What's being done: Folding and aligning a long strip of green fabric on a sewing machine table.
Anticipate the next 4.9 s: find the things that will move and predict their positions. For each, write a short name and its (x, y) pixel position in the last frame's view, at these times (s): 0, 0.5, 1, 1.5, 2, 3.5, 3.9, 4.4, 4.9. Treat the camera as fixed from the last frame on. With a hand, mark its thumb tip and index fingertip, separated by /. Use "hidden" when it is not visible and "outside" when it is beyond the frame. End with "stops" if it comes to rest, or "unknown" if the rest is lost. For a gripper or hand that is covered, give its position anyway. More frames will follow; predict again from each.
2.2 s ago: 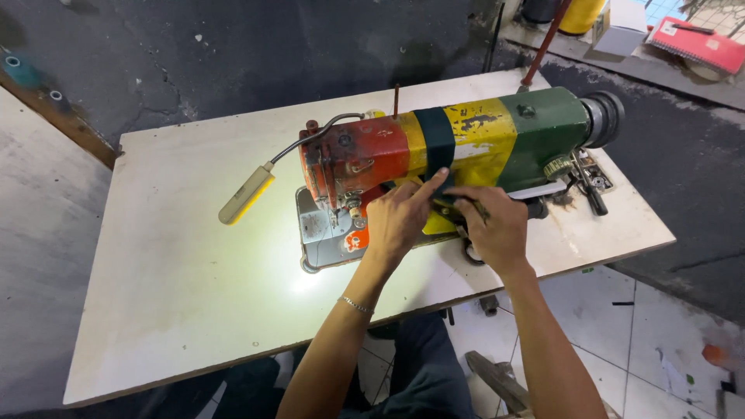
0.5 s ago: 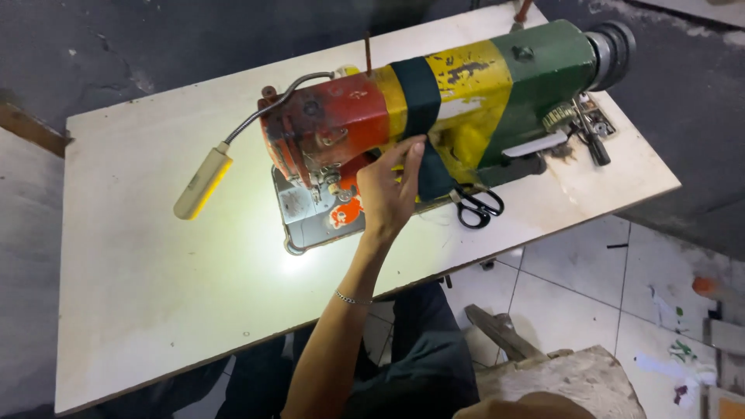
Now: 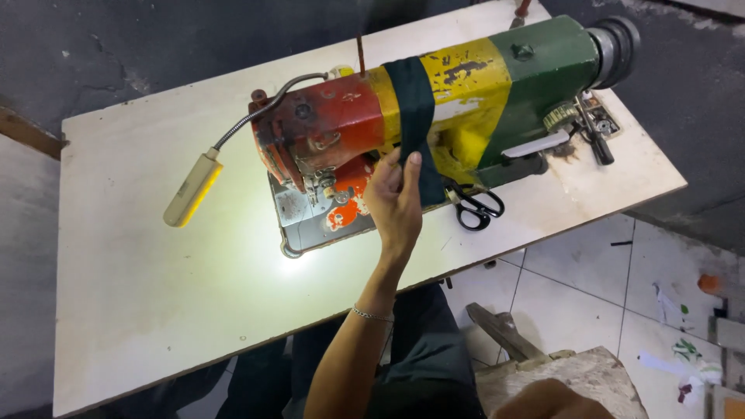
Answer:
long green fabric strip: (414, 105) (419, 112) (420, 110) (433, 107) (486, 351) (277, 266) (267, 276) (278, 279) (289, 272)
left hand: (414, 159)/(405, 149) (420, 160)/(416, 164) (418, 169)/(413, 169) (385, 245)/(387, 237) (462, 350)/(495, 319) (313, 269)/(313, 249) (311, 255)/(306, 247) (329, 264)/(317, 240) (240, 280)/(234, 272)

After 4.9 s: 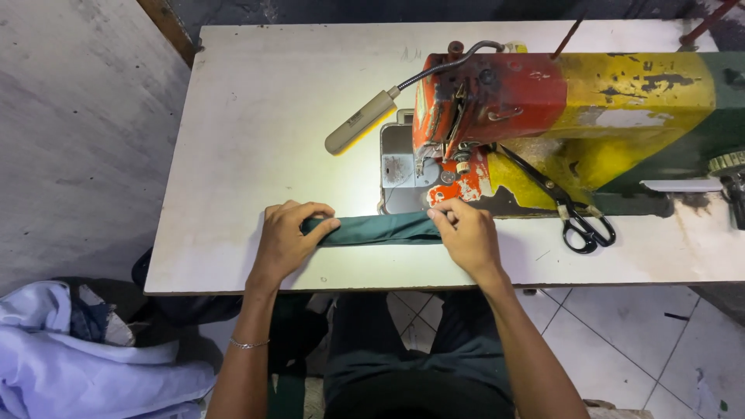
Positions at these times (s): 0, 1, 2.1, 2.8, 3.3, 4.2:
long green fabric strip: (378, 229) (393, 232) (386, 230) (375, 246) (378, 246) (367, 242)
black tailor scissors: (562, 200) (562, 200) (562, 198) (525, 337) (470, 306) (519, 314)
left hand: (337, 222)/(333, 213) (361, 254)/(355, 219) (339, 269)/(314, 220) (464, 309)/(460, 229) (459, 302)/(453, 226) (466, 298)/(467, 234)
right hand: (431, 214)/(434, 214) (417, 238)/(421, 215) (575, 242)/(576, 220) (566, 406)/(529, 345) (453, 336)/(465, 321) (528, 337)/(510, 342)

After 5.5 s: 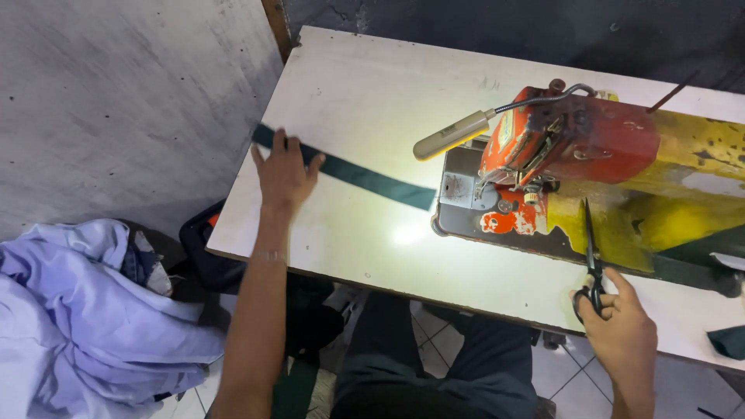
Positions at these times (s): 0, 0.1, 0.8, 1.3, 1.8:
long green fabric strip: (343, 170) (338, 170) (369, 233) (364, 242) (371, 246)
black tailor scissors: (594, 262) (593, 264) (452, 297) (526, 375) (471, 317)
left hand: (324, 156)/(300, 139) (314, 147)/(313, 135) (450, 322)/(436, 241) (446, 312)/(432, 247) (420, 284)/(437, 251)
right hand: (577, 296)/(607, 273) (576, 295)/(605, 275) (459, 320)/(453, 299) (530, 409)/(524, 382) (445, 354)/(469, 332)

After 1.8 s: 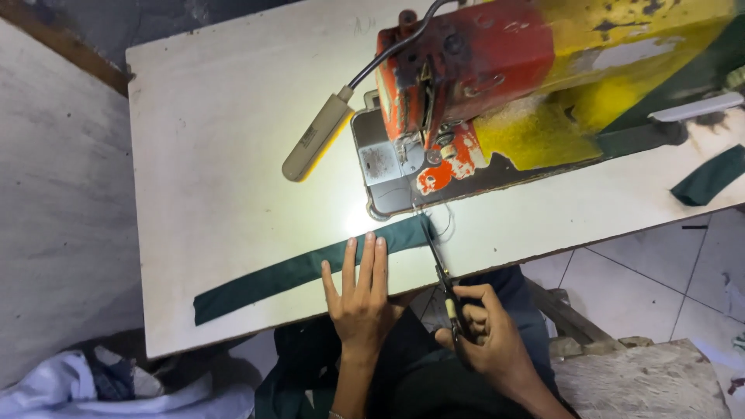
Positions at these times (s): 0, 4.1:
black tailor scissors: (446, 283) (592, 206)
left hand: (379, 279)/(381, 240) (436, 289)/(385, 233)
right hand: (434, 334)/(451, 297) (671, 329)/(658, 304)

